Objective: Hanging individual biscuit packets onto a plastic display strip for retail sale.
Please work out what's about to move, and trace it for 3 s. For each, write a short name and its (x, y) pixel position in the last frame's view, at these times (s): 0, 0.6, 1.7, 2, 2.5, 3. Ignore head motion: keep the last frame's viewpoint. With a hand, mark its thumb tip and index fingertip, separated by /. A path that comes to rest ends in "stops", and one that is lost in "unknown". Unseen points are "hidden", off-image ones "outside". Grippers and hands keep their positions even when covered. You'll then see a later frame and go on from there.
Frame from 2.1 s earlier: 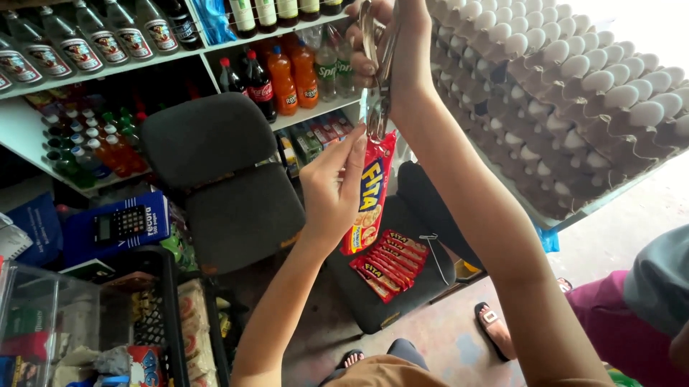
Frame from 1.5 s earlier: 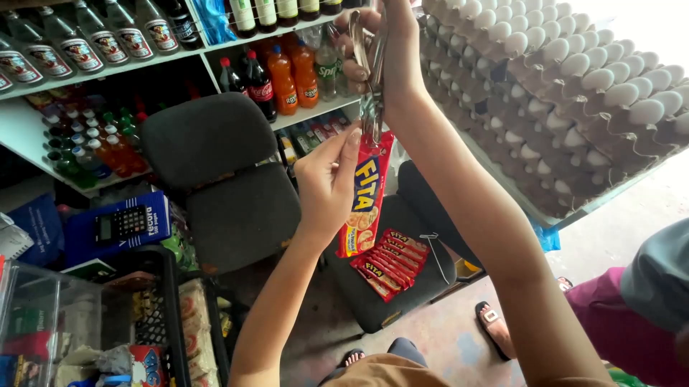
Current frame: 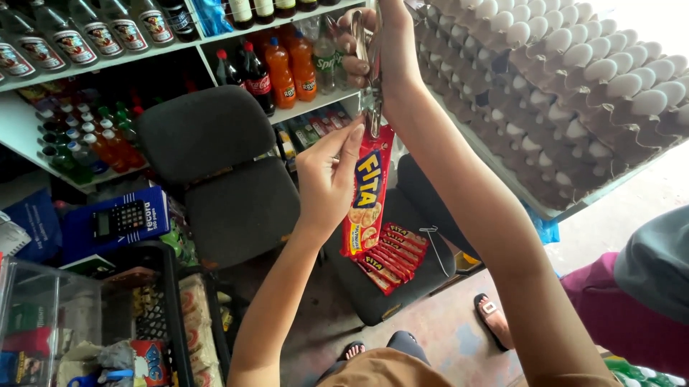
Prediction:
metal hole punch: (370, 71) (371, 74) (371, 86) (388, 81) (395, 156) (407, 177)
red Fita biscuit packet: (367, 191) (367, 189) (362, 184) (368, 193) (355, 206) (320, 249)
left hand: (362, 141)/(365, 124) (359, 142)/(365, 124) (380, 93)/(338, 14) (384, 172)/(381, 166) (377, 182)/(369, 164) (343, 229)/(337, 218)
right hand: outside/(348, 27) outside/(354, 25) (353, 33)/(361, 37) (394, 10)/(384, 20) (362, 156)/(360, 134) (374, 160)/(377, 155)

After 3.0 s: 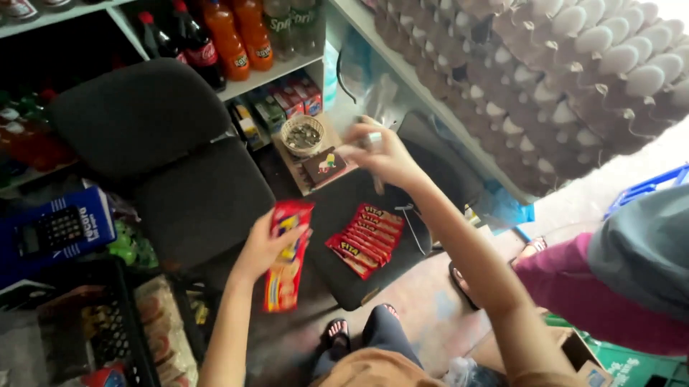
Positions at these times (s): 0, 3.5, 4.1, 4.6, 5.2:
metal hole punch: (377, 172) outside stops
red Fita biscuit packet: (286, 256) outside (302, 279) (356, 204) (367, 193)
left hand: (310, 233)/(303, 219) outside (281, 246)/(284, 248) (344, 165)/(351, 168) (361, 155)/(362, 151)
right hand: (339, 153)/(342, 146) outside (305, 302)/(303, 292) (352, 227)/(350, 221) (363, 217)/(361, 210)

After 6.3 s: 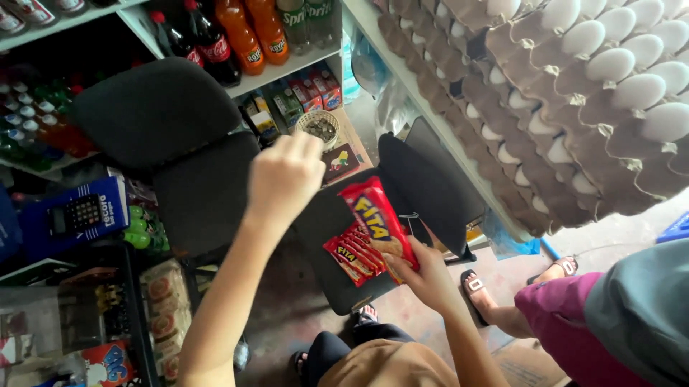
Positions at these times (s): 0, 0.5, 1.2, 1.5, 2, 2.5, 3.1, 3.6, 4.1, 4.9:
red Fita biscuit packet: (379, 227) (388, 237) (330, 230) (330, 208) (316, 211) (310, 251) (308, 254) (312, 265) stops
white display hook: (411, 226) (411, 226) (418, 242) (420, 232) (395, 89) (336, 48) (319, 56) (343, 70) (347, 124) (415, 193)
left hand: (314, 159)/(319, 158) (370, 186)/(372, 187) (328, 206)/(337, 208) (327, 188)/(333, 188) (330, 181)/(318, 160) (295, 204)/(307, 205) (300, 205)/(307, 205) (307, 197)/(318, 214) (297, 208)/(311, 219) (299, 229)/(311, 236)
right hand: (386, 260)/(391, 252) (386, 267)/(385, 255) (416, 253)/(425, 252) (424, 256)/(423, 252) (382, 118)/(374, 118) (333, 68)/(304, 83) (316, 72)/(294, 90) (337, 74)/(322, 92) (325, 207)/(326, 199) (326, 226)/(329, 228)

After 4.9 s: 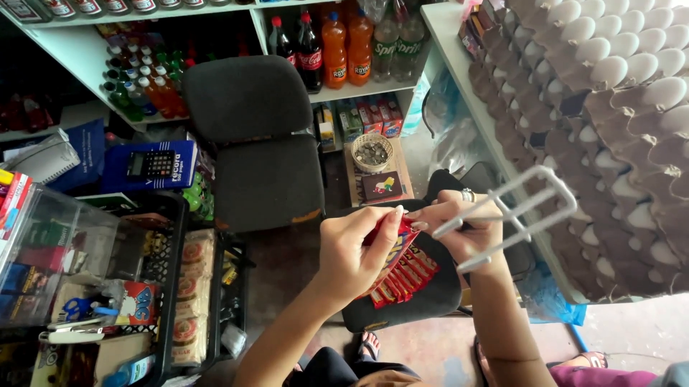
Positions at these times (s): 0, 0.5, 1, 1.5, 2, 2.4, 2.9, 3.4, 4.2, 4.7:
red Fita biscuit packet: (392, 247) (383, 232) (341, 239) (321, 249) (311, 248) (334, 242) (366, 228) stops
white display hook: (497, 215) (468, 151) (396, 247) (390, 258) (386, 233) (358, 232) (440, 229) (443, 216) (440, 218) (428, 223)
red Fita biscuit packet: (423, 261) (423, 261) (423, 261) (423, 261) (423, 261) (423, 261) (423, 261) (423, 261) (394, 267) (388, 272)
left hand: (397, 213)/(401, 223) (394, 213)/(391, 202) (350, 206)/(344, 204) (306, 213)/(312, 228) (290, 220)/(295, 231) (327, 229)/(328, 233) (371, 224)/(362, 223) (407, 234)/(397, 232) (401, 246)/(401, 247) (399, 254)/(396, 254)
right hand: (411, 221)/(414, 223) (389, 197)/(393, 196) (398, 254)/(397, 258) (388, 260)/(389, 264) (376, 243)/(379, 254) (336, 259)/(347, 256) (438, 236)/(434, 239) (442, 216)/(438, 210) (449, 209)/(447, 207) (434, 214)/(432, 213)

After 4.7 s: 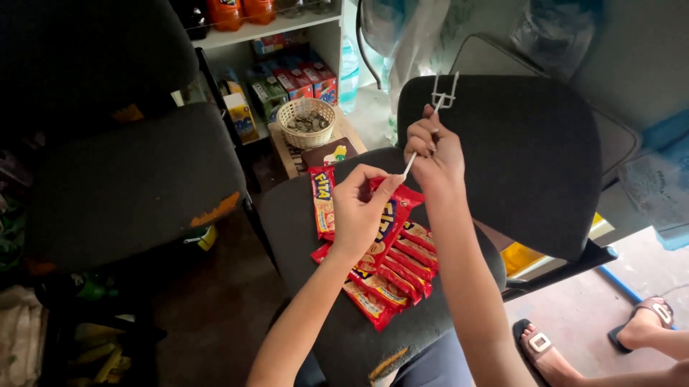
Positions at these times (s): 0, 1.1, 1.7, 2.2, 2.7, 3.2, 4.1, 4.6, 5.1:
white display hook: (425, 131) (431, 146) (399, 160) (422, 180) (370, 150) (411, 195) (527, 183) (525, 189) (488, 188)
red Fita biscuit packet: (385, 226) (367, 210) (333, 206) (360, 210) (420, 210) (441, 239) (525, 249) (534, 254) (528, 230)
red Fita biscuit packet: (418, 235) (418, 235) (418, 235) (418, 235) (418, 235) (418, 235) (418, 235) (440, 223) (399, 218)
left hand: (398, 179)/(393, 183) (361, 164)/(358, 163) (308, 147)/(328, 147) (363, 131)/(376, 135) (435, 168)/(435, 140) (407, 193)/(390, 165) (404, 207)/(379, 200) (405, 198)/(401, 200) (403, 171)/(400, 174)
right hand: (431, 112)/(429, 107) (466, 123)/(452, 118) (479, 154)/(443, 128) (503, 208)/(479, 157) (451, 163)/(432, 128) (465, 188)/(451, 181) (564, 203)/(565, 196) (570, 208)/(568, 199) (541, 188)/(533, 175)

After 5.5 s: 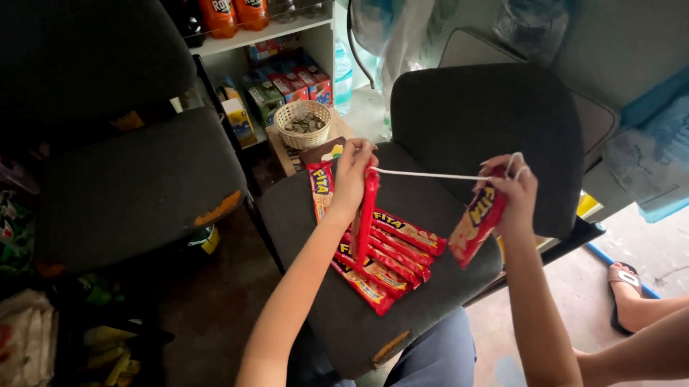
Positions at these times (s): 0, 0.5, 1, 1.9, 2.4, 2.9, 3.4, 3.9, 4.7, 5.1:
white display hook: (441, 175) (431, 189) (430, 187) (421, 190) (418, 190) (408, 190) (402, 190) (416, 170) (403, 154) (427, 179)
red Fita biscuit packet: (477, 220) (470, 246) (472, 248) (462, 253) (460, 251) (459, 257) (424, 244) (432, 231) (436, 225) (468, 238)
red Fita biscuit packet: (365, 217) (363, 206) (351, 209) (345, 215) (346, 212) (343, 207) (356, 208) (398, 173) (436, 208) (477, 221)
left hand: (366, 145)/(372, 149) (360, 143)/(378, 145) (353, 138)/(372, 141) (343, 136)/(367, 142) (341, 138)/(366, 144) (339, 144)/(366, 152) (355, 144)/(387, 153) (365, 148)/(378, 136) (397, 173)/(398, 154) (371, 209)/(362, 204)
right hand: (494, 179)/(489, 165) (488, 200)/(486, 195) (486, 199)/(487, 199) (483, 202)/(483, 205) (479, 200)/(480, 203) (466, 197)/(467, 201) (467, 187)/(447, 198) (492, 179)/(464, 186) (474, 154)/(448, 148) (485, 171)/(486, 179)

